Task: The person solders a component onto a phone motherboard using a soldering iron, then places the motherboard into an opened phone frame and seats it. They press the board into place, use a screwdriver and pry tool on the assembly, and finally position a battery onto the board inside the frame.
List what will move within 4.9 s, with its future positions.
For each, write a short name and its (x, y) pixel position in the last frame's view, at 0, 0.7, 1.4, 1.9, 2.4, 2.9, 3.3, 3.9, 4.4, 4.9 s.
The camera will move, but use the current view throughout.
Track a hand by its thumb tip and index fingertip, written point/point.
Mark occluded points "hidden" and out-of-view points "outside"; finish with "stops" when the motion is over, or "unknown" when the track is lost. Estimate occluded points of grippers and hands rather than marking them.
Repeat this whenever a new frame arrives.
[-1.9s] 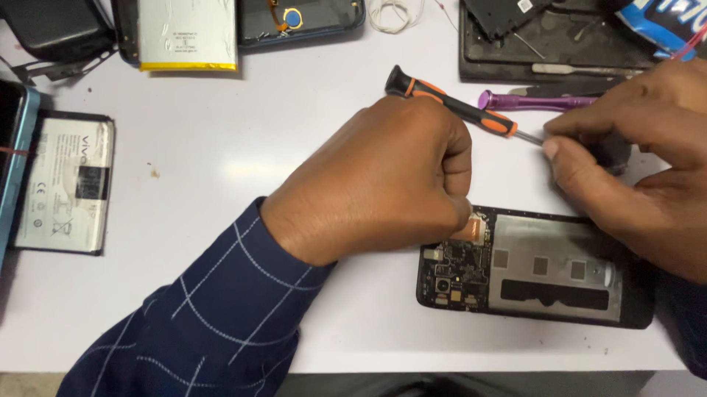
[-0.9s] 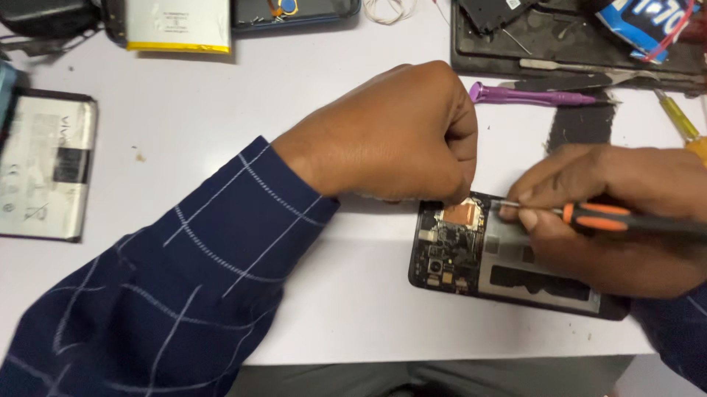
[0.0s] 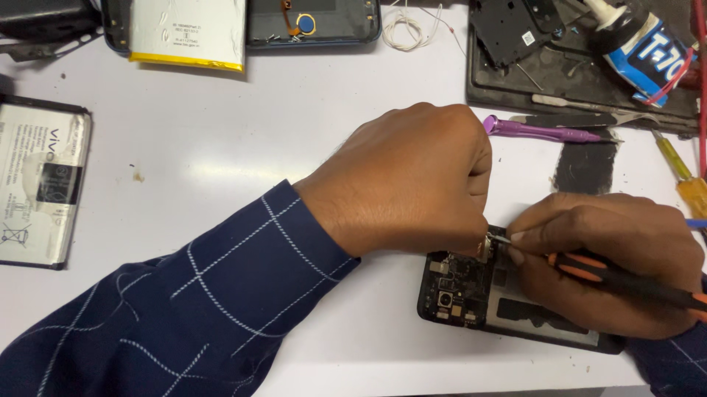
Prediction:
black and orange screwdriver: (610, 277) (607, 275) (608, 272) (607, 274) (609, 275) (656, 249) (597, 286) (583, 285) (596, 276) (585, 257)
left hand: (455, 233)/(428, 219) (465, 229)/(445, 224) (465, 232)/(446, 227) (463, 231)/(448, 226) (462, 229)/(447, 224) (466, 240)/(448, 225) (461, 229)/(446, 223) (460, 231)/(441, 228) (506, 246)/(469, 244) (466, 244)/(448, 243)
right hand: (525, 266)/(529, 248) (523, 267)/(526, 247) (519, 260)/(524, 243) (517, 261)/(527, 244) (521, 264)/(528, 245) (573, 208)/(559, 194) (524, 249)/(518, 233) (506, 247)/(512, 228) (514, 238)/(522, 218) (512, 234)/(514, 215)

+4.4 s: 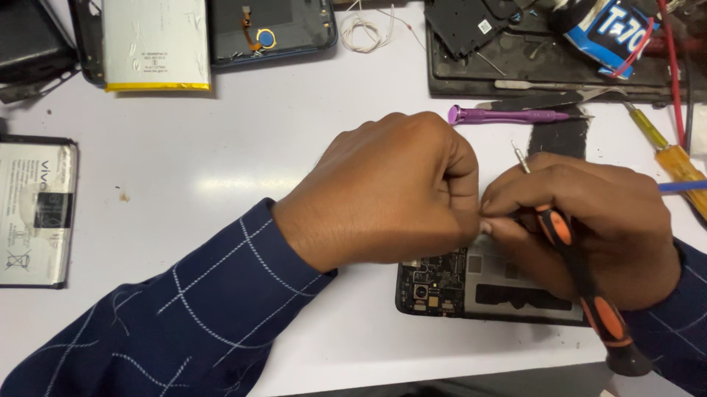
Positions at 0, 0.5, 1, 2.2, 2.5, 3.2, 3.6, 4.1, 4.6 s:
black and orange screwdriver: (571, 251) (564, 235) (549, 237) (587, 241) (578, 246) (575, 247) (581, 250) (572, 252) (571, 255)
left hand: (481, 231)/(444, 232) (444, 233)/(425, 233) (439, 215)/(424, 221) (428, 211)/(418, 219) (430, 213)/(420, 215) (433, 229)/(416, 225) (431, 219)/(417, 222) (426, 221)/(416, 224) (424, 222)/(415, 225)
right hand: (494, 223)/(498, 202) (494, 219)/(494, 200) (486, 226)/(488, 208) (516, 244)/(506, 234) (510, 254)/(495, 239) (503, 252)/(493, 237) (508, 253)/(500, 240) (500, 255)/(497, 240) (496, 255)/(495, 240)

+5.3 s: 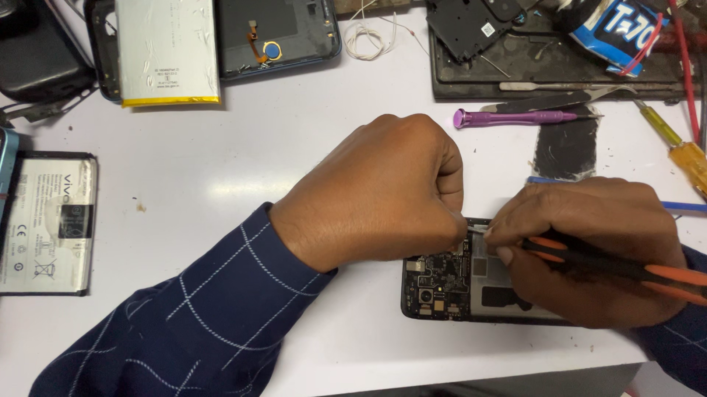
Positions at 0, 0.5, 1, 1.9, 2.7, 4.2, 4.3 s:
black and orange screwdriver: (581, 257) (581, 257) (579, 253) (574, 257) (578, 260) (683, 129) (661, 119)
left hand: (434, 225)/(423, 229) (436, 221)/(423, 227) (438, 225)/(426, 227) (439, 231)/(424, 226) (439, 232)/(423, 226) (451, 264)/(441, 189) (459, 298)/(453, 194)
right hand: (504, 258)/(501, 245) (505, 257)/(504, 244) (506, 254)/(507, 245) (507, 257)/(506, 239) (506, 258)/(513, 247) (604, 134)/(574, 162) (597, 130)/(577, 164)

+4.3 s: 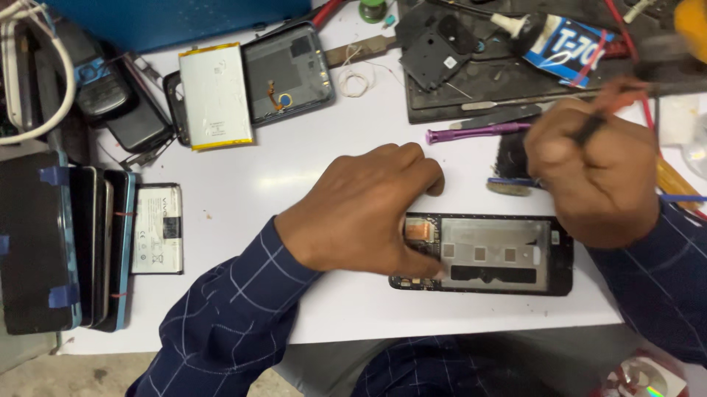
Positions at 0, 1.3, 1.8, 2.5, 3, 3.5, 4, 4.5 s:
opened black phone frame with motherboard: (482, 254) (482, 254) (482, 254) (482, 254) (476, 252) (501, 142) (452, 124) (461, 142)
black and orange screwdriver: (590, 129) (445, 167) stops
right hand: (538, 141)/(535, 164) outside/(367, 383) outside (511, 158)/(515, 115) (487, 297)/(483, 212) (496, 217)/(582, 125) (495, 129)/(500, 78) (491, 145)/(485, 112)

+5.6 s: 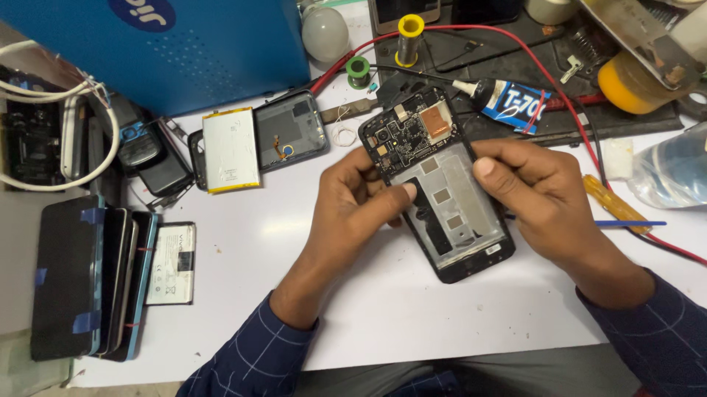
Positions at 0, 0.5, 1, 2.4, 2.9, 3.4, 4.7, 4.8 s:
opened black phone frame with motherboard: (437, 186) (419, 231) (387, 261) (385, 265) (385, 265) (385, 265) (389, 230) (389, 231)
black and orange screwdriver: (426, 201) (426, 201) (426, 201) (440, 194) (446, 186) (485, 169) stops
purple screwdriver: (447, 170) (447, 170) (447, 170) (444, 178) (500, 117) (488, 199) (540, 245) (537, 235)
blue toothbrush: (605, 224) (605, 224) (605, 224) (605, 224) (605, 224) (625, 211) (681, 235) (681, 235)
left hand: (404, 184)/(410, 163) (370, 200)/(369, 202) (344, 220)/(327, 210) (400, 204)/(385, 184) (400, 190)/(386, 177) (415, 248)/(405, 207) (430, 270)/(430, 197) (429, 272)/(428, 201)
right hand: (484, 166)/(460, 157) (448, 195)/(436, 185) (462, 180)/(458, 162) (447, 180)/(449, 173) (502, 134)/(510, 120) (488, 213)/(492, 192) (518, 246)/(547, 208) (521, 235)/(552, 200)

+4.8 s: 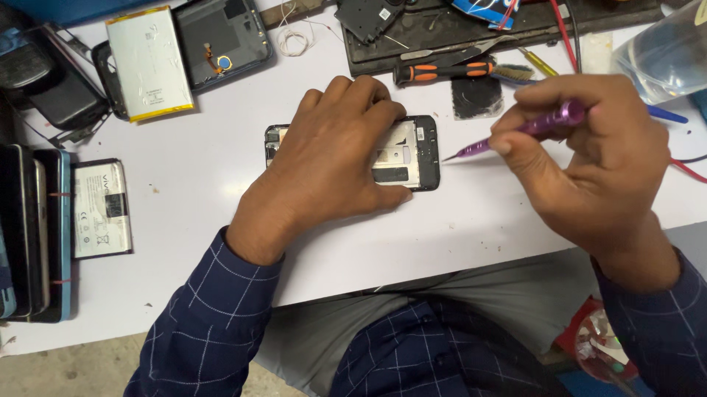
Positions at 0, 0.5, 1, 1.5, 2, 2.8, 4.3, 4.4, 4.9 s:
opened black phone frame with motherboard: (353, 156) (354, 163) (345, 171) stops
purple screwdriver: (515, 135) (511, 110) (517, 83) (426, 102) (395, 107) stops
curved metal tweezers: (458, 56) (458, 56) (458, 56) (458, 56) (458, 56) (459, 54) (487, 150) (491, 144) (505, 178)
left hand: (399, 197)/(395, 117) (397, 204)/(400, 128) (385, 212)/(391, 145) (378, 151)/(360, 117) (381, 152)/(364, 123) (376, 141)/(361, 118) (426, 152)/(424, 120) (425, 184)/(416, 110) (411, 205)/(403, 124)
right hand: (497, 139)/(532, 93) (491, 119)/(525, 71) (501, 76)/(520, 50) (439, 113)/(439, 94) (466, 104)/(469, 86) (483, 63)/(475, 42) (480, 160)/(479, 133) (486, 159)/(486, 133) (492, 184)/(500, 162)

